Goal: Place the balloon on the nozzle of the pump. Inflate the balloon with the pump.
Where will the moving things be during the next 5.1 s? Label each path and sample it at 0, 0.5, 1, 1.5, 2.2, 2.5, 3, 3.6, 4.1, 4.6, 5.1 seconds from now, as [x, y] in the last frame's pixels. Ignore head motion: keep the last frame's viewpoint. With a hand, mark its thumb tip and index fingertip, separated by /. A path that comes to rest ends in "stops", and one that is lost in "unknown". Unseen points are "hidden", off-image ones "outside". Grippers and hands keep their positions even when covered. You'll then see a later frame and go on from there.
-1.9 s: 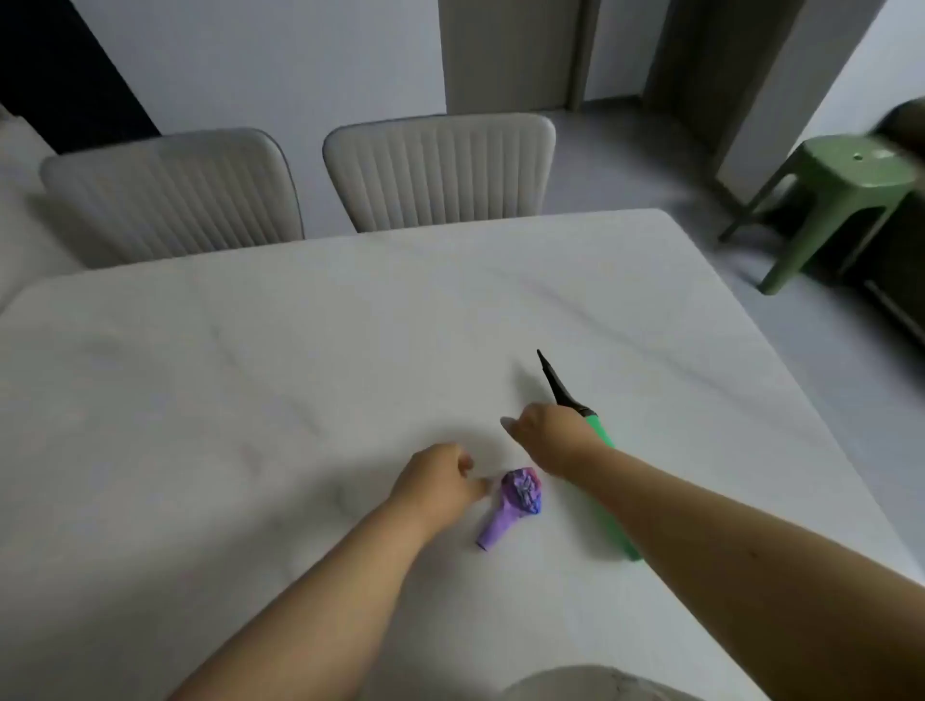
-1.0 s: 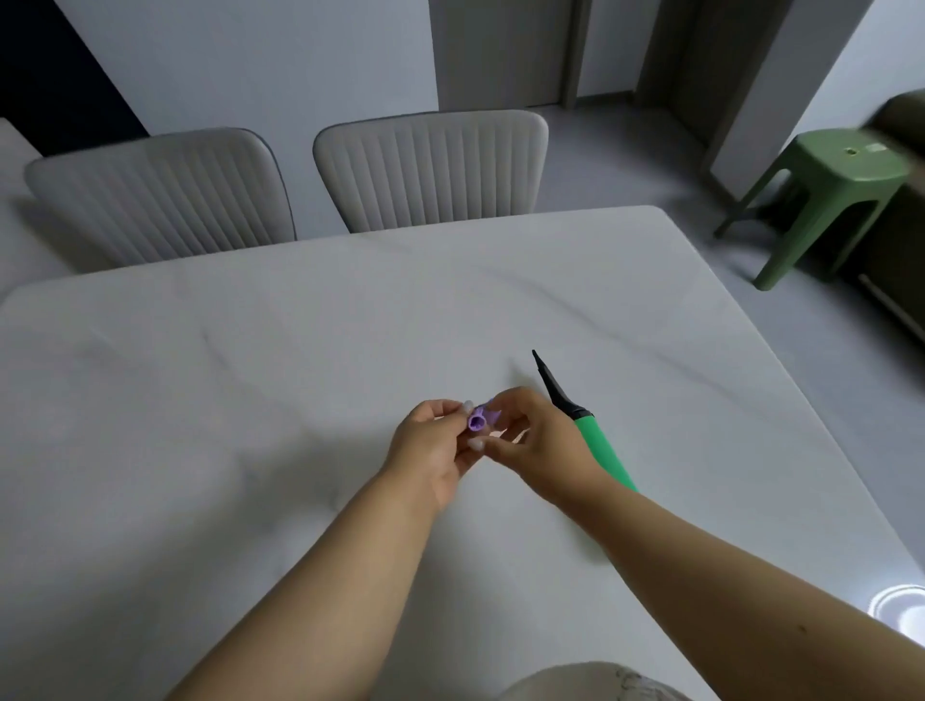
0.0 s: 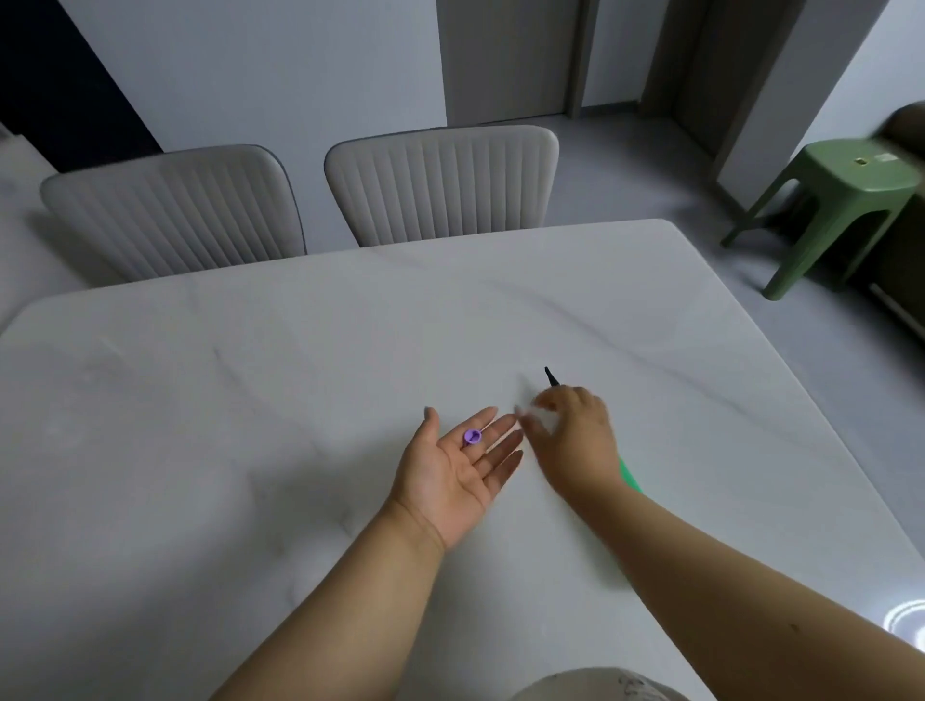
purple patterned balloon: [473, 437] [429, 418] [387, 369] [396, 377] [415, 386] [414, 375] [407, 376] [407, 394] [409, 385] [413, 387] [407, 378]
green hand pump with black nozzle: [626, 474] [566, 476] [481, 523] [480, 523] [474, 532] [475, 531] [475, 538] [465, 536] [468, 537] [471, 539] [461, 509]
left hand: [434, 404]/[500, 414] [391, 389]/[453, 394] [343, 345]/[414, 342] [367, 347]/[431, 359] [400, 350]/[429, 345] [404, 366]/[422, 345] [421, 396]/[448, 388] [424, 400]/[428, 396] [423, 396]/[436, 394] [419, 383]/[439, 403] [410, 374]/[427, 392]
right hand: [522, 408]/[536, 405] [540, 454]/[566, 451] [462, 483]/[457, 496] [461, 468]/[449, 497] [456, 474]/[441, 501] [456, 477]/[441, 502] [461, 485]/[450, 505] [454, 484]/[443, 507] [457, 484]/[445, 506] [457, 486]/[448, 509] [447, 467]/[438, 501]

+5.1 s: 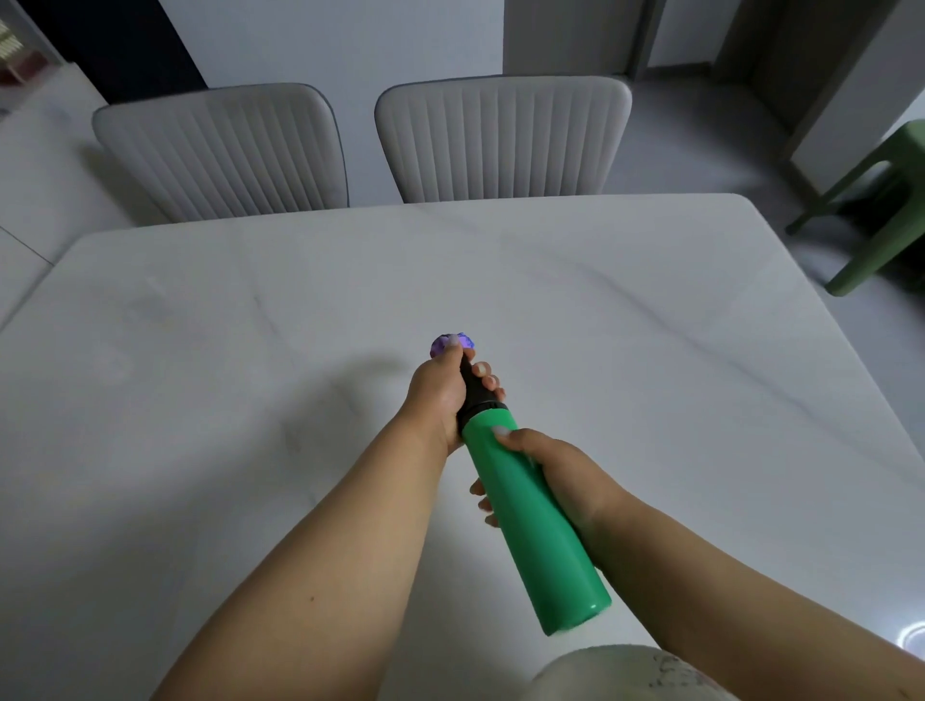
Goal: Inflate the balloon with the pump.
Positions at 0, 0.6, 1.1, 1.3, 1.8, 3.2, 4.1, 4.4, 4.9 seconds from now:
purple patterned balloon: [452, 343] [402, 302] [385, 266] [392, 270] [400, 272] [404, 277] [393, 278] [394, 270] [406, 266]
green hand pump with black nozzle: [520, 489] [515, 447] [499, 425] [491, 393] [500, 394] [506, 421] [510, 426] [523, 436] [514, 422]
left hand: [454, 339]/[472, 360] [423, 318]/[433, 321] [415, 294]/[424, 299] [422, 295]/[435, 299] [431, 300]/[444, 303] [431, 308]/[446, 315] [431, 316]/[441, 320] [428, 307]/[440, 312] [434, 303]/[449, 311]
right hand: [492, 439]/[477, 473] [490, 405]/[461, 453] [471, 379]/[445, 427] [466, 349]/[441, 397] [476, 345]/[452, 398] [479, 374]/[457, 429] [481, 380]/[460, 436] [488, 393]/[463, 443] [482, 371]/[458, 425]

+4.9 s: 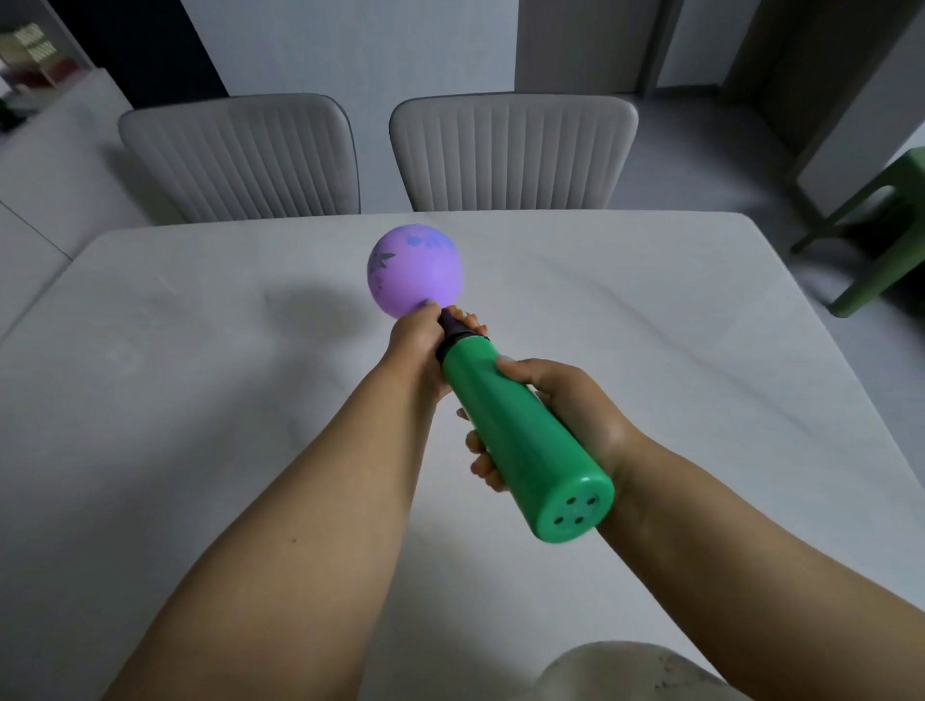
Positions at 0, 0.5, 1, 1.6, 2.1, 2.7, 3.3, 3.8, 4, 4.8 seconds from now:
purple patterned balloon: [415, 270] [415, 263] [403, 258] [384, 273] [385, 265] [392, 274] [404, 271] [401, 262] [397, 279] [395, 261]
green hand pump with black nozzle: [513, 421] [505, 421] [495, 420] [502, 460] [502, 452] [486, 422] [487, 413] [496, 432] [507, 438] [515, 460]
left hand: [439, 307]/[454, 315] [437, 308]/[454, 316] [428, 305]/[444, 310] [415, 308]/[425, 312] [421, 301]/[431, 308] [421, 308]/[437, 316] [423, 306]/[441, 313] [423, 306]/[439, 312] [430, 310]/[441, 314] [425, 302]/[437, 306]
right hand: [484, 371]/[459, 422] [478, 375]/[453, 423] [470, 373]/[444, 423] [469, 408]/[440, 461] [471, 401]/[441, 454] [458, 374]/[437, 424] [465, 367]/[442, 418] [470, 383]/[448, 432] [478, 388]/[453, 438] [485, 405]/[453, 459]

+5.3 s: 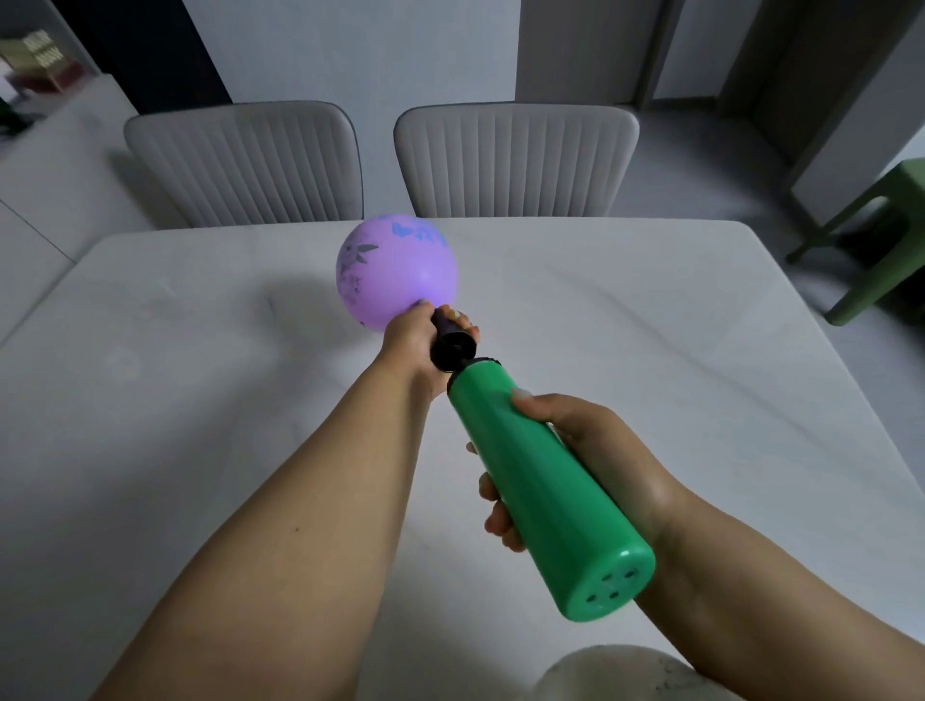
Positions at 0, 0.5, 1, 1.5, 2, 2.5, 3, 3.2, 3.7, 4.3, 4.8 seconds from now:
purple patterned balloon: [397, 273] [387, 273] [395, 277] [410, 266] [418, 262] [414, 266] [429, 241] [413, 257] [430, 248] [427, 273] [430, 271]
green hand pump with black nozzle: [530, 464] [525, 467] [525, 446] [522, 431] [515, 417] [519, 425] [528, 416] [549, 442] [559, 433] [540, 423] [538, 438]
left hand: [435, 306]/[447, 311] [432, 307]/[443, 313] [437, 307]/[448, 315] [444, 304]/[458, 312] [440, 303]/[456, 309] [443, 306]/[458, 314] [450, 293]/[464, 299] [447, 291]/[459, 296] [463, 294]/[474, 299] [455, 298]/[473, 306] [449, 299]/[464, 309]
right hand: [499, 407]/[468, 462] [492, 414]/[460, 466] [494, 391]/[465, 445] [492, 380]/[463, 431] [488, 370]/[457, 416] [496, 379]/[465, 430] [506, 365]/[473, 417] [521, 383]/[483, 437] [532, 375]/[494, 429] [511, 371]/[479, 424] [511, 385]/[478, 439]

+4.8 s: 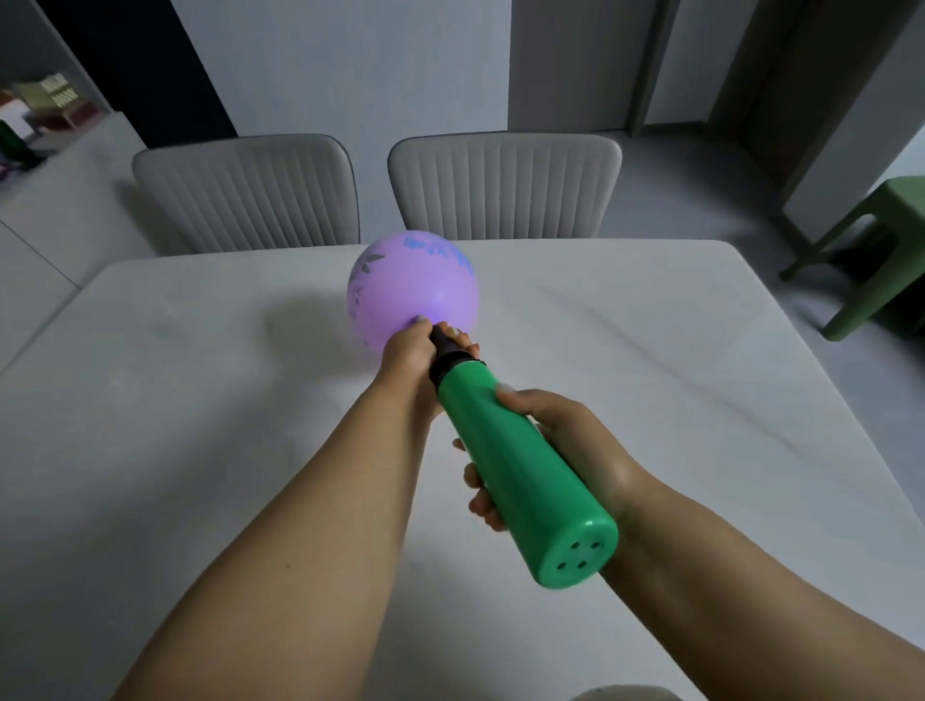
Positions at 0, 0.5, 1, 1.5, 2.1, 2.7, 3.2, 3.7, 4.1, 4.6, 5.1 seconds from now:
purple patterned balloon: [413, 293] [386, 271] [388, 258] [380, 272] [358, 290] [384, 277] [397, 291] [397, 292] [393, 295] [393, 258] [377, 267]
green hand pump with black nozzle: [512, 452] [508, 472] [513, 476] [510, 496] [501, 484] [502, 449] [509, 453] [516, 455] [511, 438] [517, 444] [515, 457]
left hand: [433, 319]/[447, 329] [416, 315]/[429, 324] [415, 313]/[429, 321] [402, 319]/[414, 326] [400, 326]/[412, 333] [429, 319]/[441, 327] [428, 323]/[440, 331] [430, 317]/[442, 325] [435, 315]/[450, 325] [436, 313]/[451, 323] [421, 314]/[438, 324]
right hand: [484, 401]/[454, 455] [478, 418]/[448, 470] [483, 420]/[448, 473] [478, 439]/[440, 494] [466, 429]/[434, 487] [469, 399]/[440, 450] [476, 399]/[447, 454] [488, 398]/[452, 455] [482, 383]/[450, 438] [486, 392]/[453, 444] [485, 399]/[451, 456]

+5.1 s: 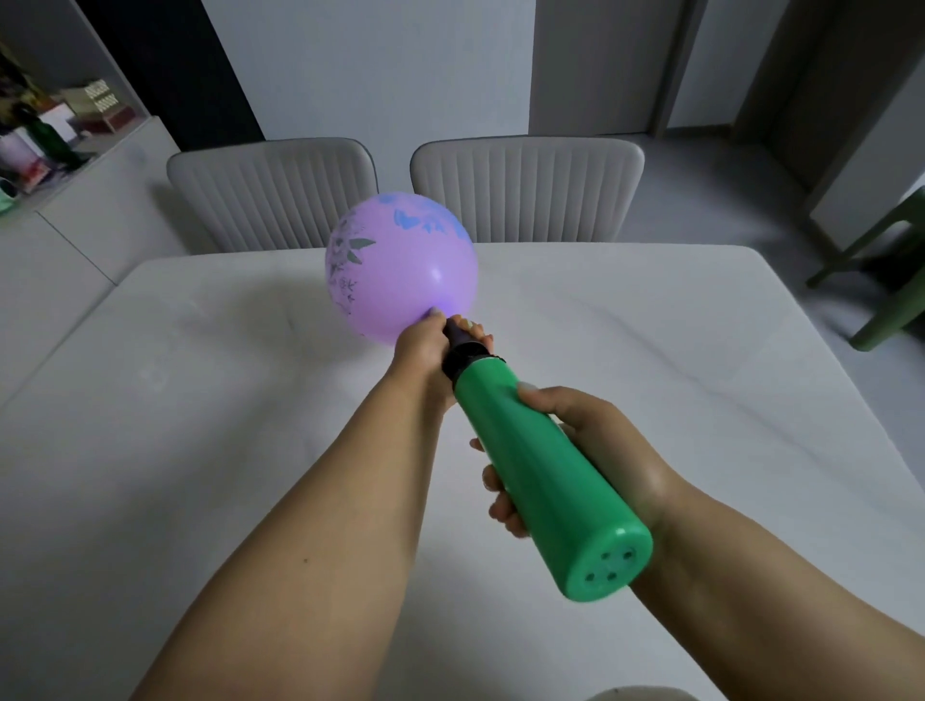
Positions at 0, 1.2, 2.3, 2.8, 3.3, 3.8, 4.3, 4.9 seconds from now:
purple patterned balloon: [402, 267] [397, 272] [388, 300] [396, 309] [406, 284] [408, 278] [416, 262] [415, 275]
green hand pump with black nozzle: [535, 455] [517, 456] [492, 475] [506, 486] [520, 496] [533, 506] [535, 501] [525, 460]
left hand: [443, 314]/[460, 324] [437, 313]/[448, 324] [422, 338]/[435, 348] [430, 344]/[443, 355] [434, 329]/[447, 342] [430, 323]/[444, 333] [436, 314]/[450, 325] [453, 313]/[468, 326]
right hand: [506, 398]/[471, 453] [486, 399]/[450, 455] [462, 426]/[437, 477] [477, 436]/[463, 486] [486, 438]/[479, 493] [495, 441]/[473, 501] [498, 436]/[471, 498] [494, 398]/[468, 454]

